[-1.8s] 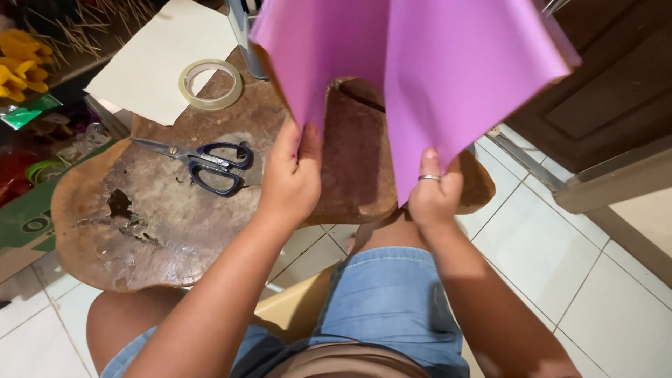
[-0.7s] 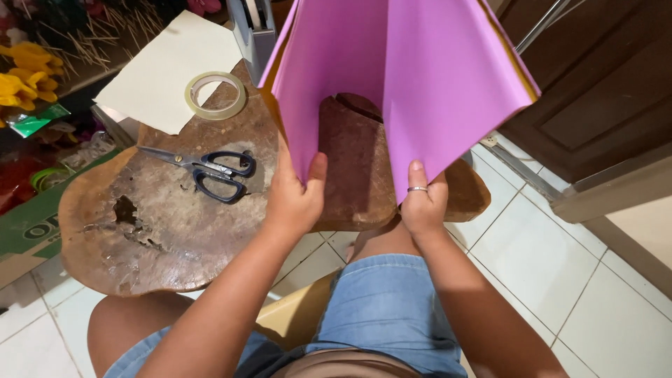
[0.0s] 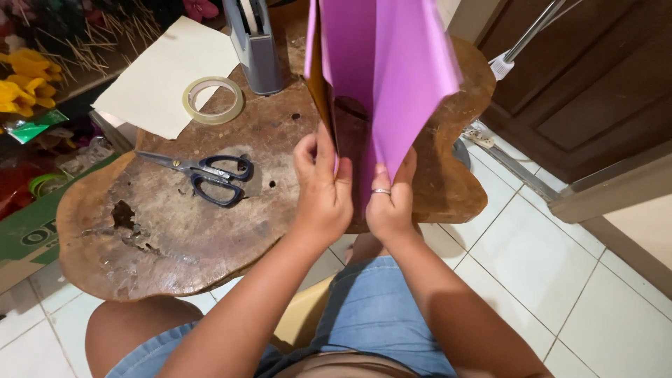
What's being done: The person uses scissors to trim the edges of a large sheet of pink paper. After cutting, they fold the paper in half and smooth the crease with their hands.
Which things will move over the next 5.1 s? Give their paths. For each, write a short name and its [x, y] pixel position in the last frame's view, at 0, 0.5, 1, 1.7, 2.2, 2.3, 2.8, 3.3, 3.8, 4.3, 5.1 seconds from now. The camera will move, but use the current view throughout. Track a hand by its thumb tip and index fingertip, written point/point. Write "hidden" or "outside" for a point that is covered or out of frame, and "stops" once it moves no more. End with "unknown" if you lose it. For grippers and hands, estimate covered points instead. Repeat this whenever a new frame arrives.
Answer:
bundle of pink and gold paper sheets: [380, 79] [379, 82] [362, 80] [348, 83] [370, 122] [389, 121] [399, 116] [411, 91] [397, 98] [410, 98] [387, 190]
left hand: [344, 162]/[328, 120] [360, 177]/[342, 133] [367, 188]/[353, 137] [308, 160]/[322, 136] [264, 167]/[276, 173] [271, 167]/[282, 175] [289, 158]/[296, 149] [288, 138]/[294, 134] [287, 150]/[288, 130] [291, 151]/[298, 118] [313, 199]/[329, 191]
right hand: [384, 163]/[402, 139] [375, 174]/[383, 148] [349, 180]/[363, 137] [399, 153]/[426, 108] [423, 139]/[429, 105] [446, 145]/[451, 109] [445, 141]/[470, 101] [460, 128]/[486, 90] [442, 151]/[460, 110] [442, 153]/[461, 113] [432, 168]/[437, 146]

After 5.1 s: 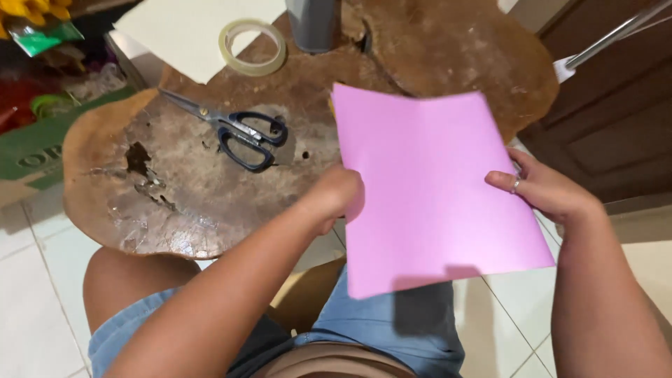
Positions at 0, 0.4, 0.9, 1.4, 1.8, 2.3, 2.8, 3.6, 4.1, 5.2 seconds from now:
bundle of pink and gold paper sheets: [430, 189] [421, 189] [409, 187] [394, 180] [391, 182] [392, 186] [391, 183] [388, 184] [406, 170] [410, 168]
left hand: [351, 185]/[364, 178] [348, 185]/[363, 186] [347, 175]/[346, 178] [324, 161]/[325, 155] [320, 160]/[318, 152] [318, 155]/[301, 134] [310, 152]/[306, 141] [305, 160]/[306, 131] [330, 150]/[330, 126] [326, 168]/[321, 176]
right hand: [488, 175]/[491, 150] [423, 110]/[423, 91] [373, 105]/[372, 104] [370, 105]/[371, 75] [366, 100]/[372, 95] [355, 108]/[361, 103] [350, 106]/[356, 105] [345, 105]/[344, 91] [366, 98]/[361, 84] [365, 97]/[360, 82]

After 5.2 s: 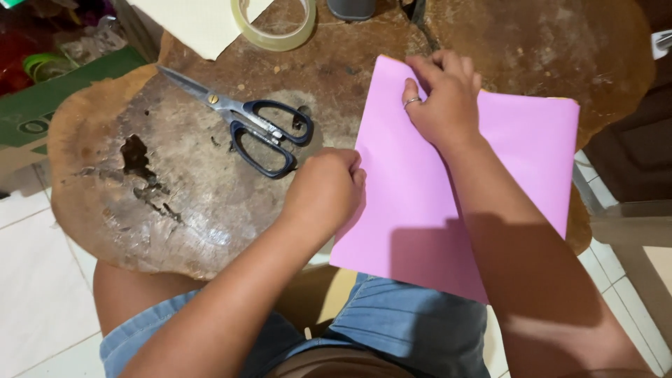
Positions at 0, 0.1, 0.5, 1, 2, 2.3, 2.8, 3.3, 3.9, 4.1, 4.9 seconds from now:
bundle of pink and gold paper sheets: [460, 181] [458, 181] [455, 188] [451, 186] [447, 189] [446, 191] [445, 195] [453, 192] [449, 189] [451, 190] [445, 192]
left hand: [358, 174]/[352, 182] [358, 162]/[351, 166] [405, 117]/[416, 88] [421, 108]/[417, 73] [403, 113]/[413, 76] [407, 114]/[413, 74] [409, 114]/[412, 76] [409, 113]/[414, 74] [412, 108]/[404, 67] stops
right hand: [411, 84]/[407, 63] [411, 84]/[407, 64] [414, 89]/[410, 67] [429, 90]/[425, 60] [502, 146]/[531, 122] [519, 144]/[543, 123] [518, 143]/[555, 124] [534, 165]/[557, 136] [545, 173]/[549, 165] [552, 195]/[553, 171] [555, 205]/[552, 197]

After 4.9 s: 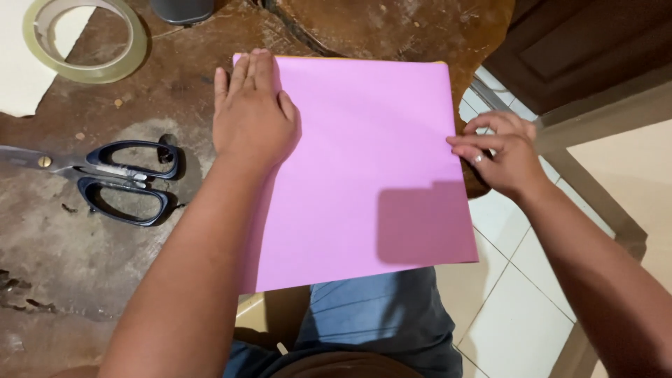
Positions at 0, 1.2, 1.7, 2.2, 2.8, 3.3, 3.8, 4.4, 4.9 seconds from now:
bundle of pink and gold paper sheets: [350, 168] [353, 169] [354, 171] [355, 171] [355, 170] [344, 136] [344, 132] [330, 149] [324, 130]
left hand: [280, 97]/[260, 49] [279, 94]/[262, 51] [280, 94]/[262, 49] [280, 93]/[262, 50] [282, 94]/[262, 49] [271, 58]/[256, 6] [271, 60]/[267, 25] [431, 77]/[446, 52] [447, 82]/[438, 49]
right hand: [454, 147]/[451, 140] [450, 121]/[448, 101] [444, 99]/[446, 92] [447, 104]/[444, 81] [443, 104]/[451, 69] [436, 77]/[443, 57] [438, 73]/[439, 57] [438, 87]/[444, 65] [441, 111]/[452, 103]

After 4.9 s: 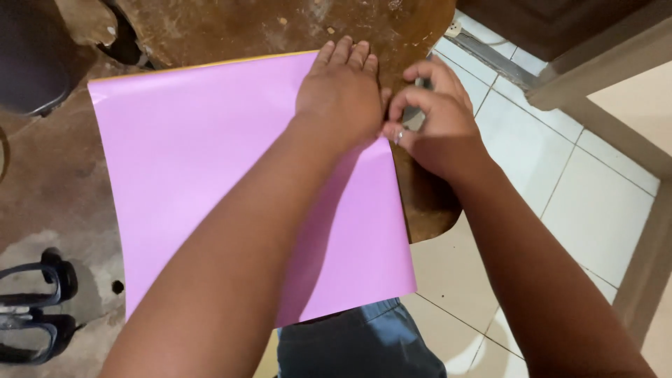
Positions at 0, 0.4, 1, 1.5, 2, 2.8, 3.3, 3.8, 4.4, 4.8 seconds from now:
bundle of pink and gold paper sheets: [252, 184] [250, 182] [255, 182] [256, 184] [254, 188] [254, 164] [250, 163] [249, 160] [248, 163] [246, 155]
left hand: [388, 95]/[373, 53] [402, 107]/[372, 52] [402, 112]/[376, 73] [420, 142]/[372, 81] [421, 142]/[374, 82] [413, 112]/[366, 58] [412, 112]/[364, 58] [412, 113]/[365, 59] [386, 91]/[365, 58] [393, 95]/[363, 58]
right hand: [386, 132]/[395, 124] [385, 177]/[400, 174] [404, 223]/[417, 213] [412, 242]/[425, 230] [422, 253]/[422, 246] [437, 214]/[406, 179] [417, 255]/[406, 225] [438, 281]/[434, 289] [388, 207]/[386, 194] [344, 281]/[369, 209]

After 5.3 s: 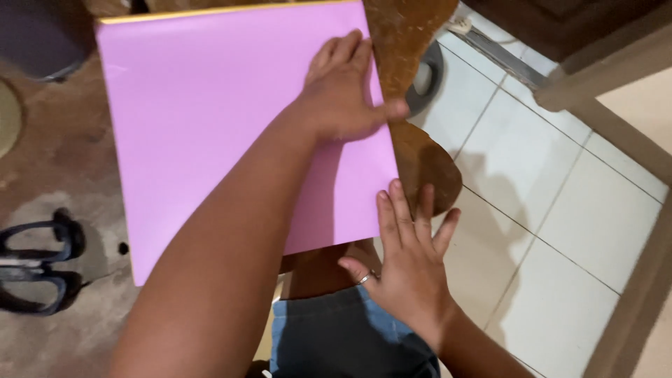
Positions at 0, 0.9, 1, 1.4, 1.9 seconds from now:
bundle of pink and gold paper sheets: [252, 134] [249, 135] [254, 134] [262, 130] [241, 144]
left hand: [404, 106]/[365, 36] [377, 34]/outside [371, 14]/outside outside [349, 209]/[354, 177]

